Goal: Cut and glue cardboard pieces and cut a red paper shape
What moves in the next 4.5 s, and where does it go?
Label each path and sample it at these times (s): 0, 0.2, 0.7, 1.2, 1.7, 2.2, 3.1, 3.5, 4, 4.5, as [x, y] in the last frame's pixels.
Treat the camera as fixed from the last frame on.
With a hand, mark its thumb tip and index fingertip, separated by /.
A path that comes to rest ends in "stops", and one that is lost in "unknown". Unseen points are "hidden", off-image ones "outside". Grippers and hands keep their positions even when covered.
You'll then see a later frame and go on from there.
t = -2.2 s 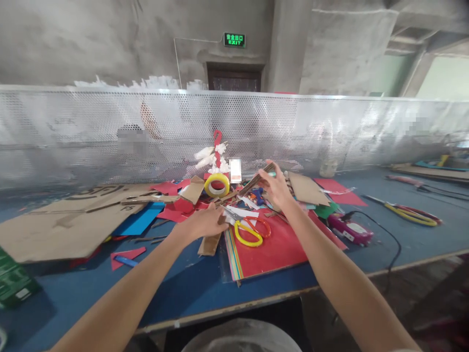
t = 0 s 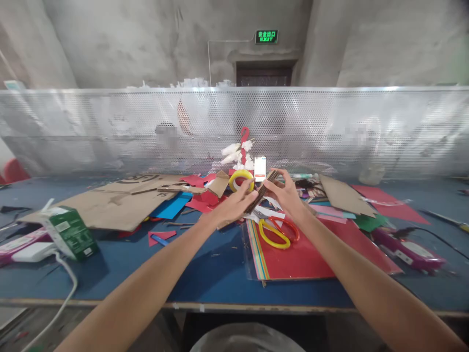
bundle of cardboard strips: [253, 199] [255, 192] [252, 194] [255, 198] [246, 205] [238, 211] stops
small cardboard rectangle: [218, 185] [218, 185] [218, 185] [218, 185] [218, 185] [240, 179] [237, 174] [234, 169] [238, 172] [235, 173]
long cardboard sheet with stepped end: [344, 197] [344, 197] [344, 197] [344, 197] [344, 197] [347, 194] [310, 140] [260, 158] [256, 134] [229, 138]
left hand: [260, 196]/[259, 180] [265, 201]/[263, 181] [259, 200]/[261, 185] [253, 206]/[257, 189] [247, 212]/[250, 203] [241, 188]/[238, 178] [239, 175]/[243, 175] [235, 170]/[239, 172] [241, 173]/[233, 179] [240, 174]/[237, 167]
right hand: [264, 181]/[271, 170] [262, 183]/[268, 172] [262, 184]/[263, 172] [261, 183]/[261, 176] [315, 198]/[313, 191] [318, 200]/[314, 191] [293, 177]/[280, 159] [244, 198]/[234, 198] [242, 206]/[240, 210] [253, 193]/[249, 191]

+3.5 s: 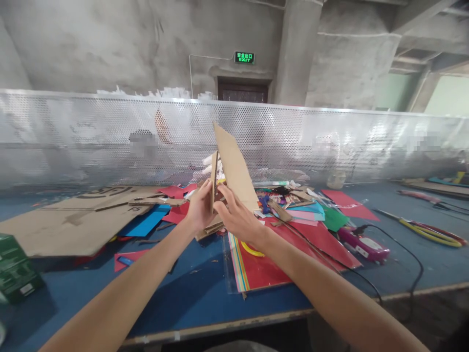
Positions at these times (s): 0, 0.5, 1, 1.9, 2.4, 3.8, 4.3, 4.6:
small cardboard rectangle: [214, 180] [218, 183] [215, 184] [217, 189] [220, 188] [223, 193] [228, 193] [229, 193]
long cardboard sheet with stepped end: [235, 171] [231, 148] [205, 152] [226, 158] [211, 155] [187, 164] [194, 165] [196, 167]
left hand: [215, 181]/[218, 183] [220, 184]/[213, 190] [220, 185]/[217, 179] [219, 186]/[217, 178] [222, 188]/[219, 184] [230, 195]/[229, 192] [226, 189]/[231, 203] [225, 189]/[231, 204]
right hand: [224, 209]/[214, 209] [223, 217]/[221, 222] [233, 204]/[229, 201] [234, 195]/[235, 192] [231, 199]/[232, 191] [237, 192]/[241, 190] [242, 192]/[244, 187] [242, 192]/[244, 188]

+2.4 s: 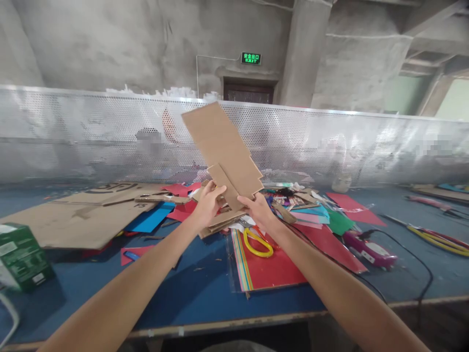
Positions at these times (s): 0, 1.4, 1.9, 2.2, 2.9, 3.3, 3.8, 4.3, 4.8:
small cardboard rectangle: [226, 188] [229, 192] [233, 192] [234, 193] [230, 195] [228, 193] [226, 193] [231, 194] [237, 190]
long cardboard sheet with stepped end: [222, 154] [193, 163] [201, 165] [203, 166] [189, 170] [187, 170] [187, 172] [190, 173] [208, 172]
left hand: [228, 188]/[224, 183] [236, 194]/[234, 192] [231, 188]/[236, 203] [230, 188]/[236, 204] [232, 192]/[231, 201] [231, 192]/[230, 205] [228, 190]/[226, 200] unknown
right hand: [236, 198]/[237, 191] [242, 192]/[246, 190] [247, 192]/[249, 187] [247, 193]/[249, 188] [243, 193]/[246, 189] [242, 191]/[244, 189] [239, 191]/[240, 194] [242, 191]/[246, 192] [248, 189]/[252, 188]

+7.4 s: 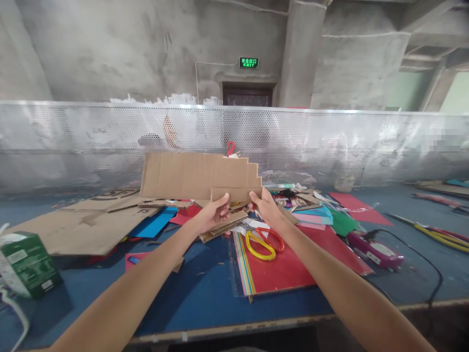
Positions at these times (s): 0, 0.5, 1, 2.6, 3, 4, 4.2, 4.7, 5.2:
small cardboard rectangle: [235, 196] [226, 203] [227, 202] [232, 198] [229, 201] [229, 201] [232, 198] [232, 199] [227, 202]
long cardboard sheet with stepped end: [200, 178] [176, 190] [181, 186] [189, 182] [184, 186] [183, 184] [192, 183] [191, 182] [179, 187]
left hand: [230, 193]/[225, 210] [232, 201]/[229, 222] [233, 200]/[237, 213] [232, 198]/[230, 210] [232, 198]/[233, 213] [231, 197]/[236, 210] [232, 195]/[233, 210] [234, 197]/[232, 211] [232, 199]/[231, 217]
right hand: [247, 192]/[250, 191] [239, 197]/[242, 198] [239, 197]/[242, 197] [244, 194]/[247, 193] [242, 197]/[245, 195] [241, 197]/[245, 195] [244, 194]/[247, 193] [244, 194]/[248, 193] [239, 198]/[244, 198]

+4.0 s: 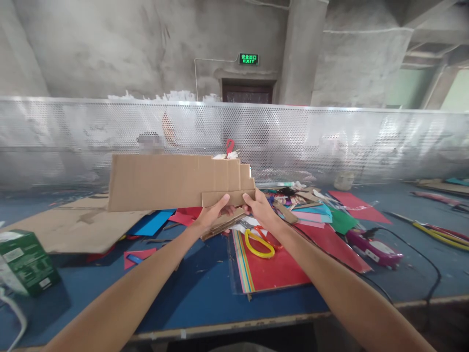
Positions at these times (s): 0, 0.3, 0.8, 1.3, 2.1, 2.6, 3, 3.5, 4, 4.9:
small cardboard rectangle: [228, 198] [230, 196] [231, 197] [226, 200] [225, 199] [213, 190] [211, 191] [213, 192] [205, 186] [208, 187]
long cardboard sheet with stepped end: [181, 182] [190, 181] [189, 180] [177, 184] [177, 180] [161, 176] [158, 176] [159, 175] [151, 176] [156, 175]
left hand: [229, 195]/[235, 208] [231, 193]/[232, 208] [233, 195]/[231, 209] [231, 197]/[230, 215] [232, 195]/[236, 209] [221, 187]/[224, 200] [220, 188]/[222, 202] [221, 190]/[223, 203] [214, 183]/[217, 194] [215, 184]/[218, 196]
right hand: [240, 195]/[244, 193] [243, 192]/[246, 191] [243, 192]/[247, 191] [238, 196]/[243, 196] [236, 195]/[239, 196] [255, 187]/[258, 187] [273, 187]/[272, 188] [267, 204]/[270, 199] [240, 217]/[236, 207] [222, 229]/[228, 227]

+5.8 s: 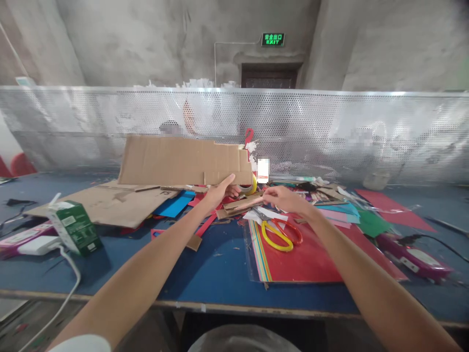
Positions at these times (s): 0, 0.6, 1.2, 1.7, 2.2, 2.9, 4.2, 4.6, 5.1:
small cardboard rectangle: [228, 178] [240, 188] [247, 192] [247, 193] [246, 194] [245, 191] [238, 186] [238, 185] [242, 188]
long cardboard sheet with stepped end: [184, 162] [199, 162] [204, 159] [204, 156] [207, 156] [202, 157] [192, 159] [189, 159] [190, 156]
pale pink pen: [254, 200] [266, 174] [256, 180] [257, 181] [259, 187] [263, 186] [275, 178] [276, 179] [267, 179]
left hand: [236, 175]/[238, 189] [248, 184]/[247, 201] [258, 192]/[255, 205] [260, 195]/[254, 210] [261, 197]/[261, 202] [257, 192]/[257, 201] [247, 184]/[246, 197] [246, 183]/[245, 197] [256, 187]/[253, 200]
right hand: [263, 198]/[265, 204] [283, 173]/[286, 172] [268, 183]/[269, 181] [266, 185]/[263, 182] [254, 190]/[244, 184] [257, 185]/[250, 185] [272, 179]/[269, 182] [274, 180]/[272, 184] [262, 182]/[256, 178]

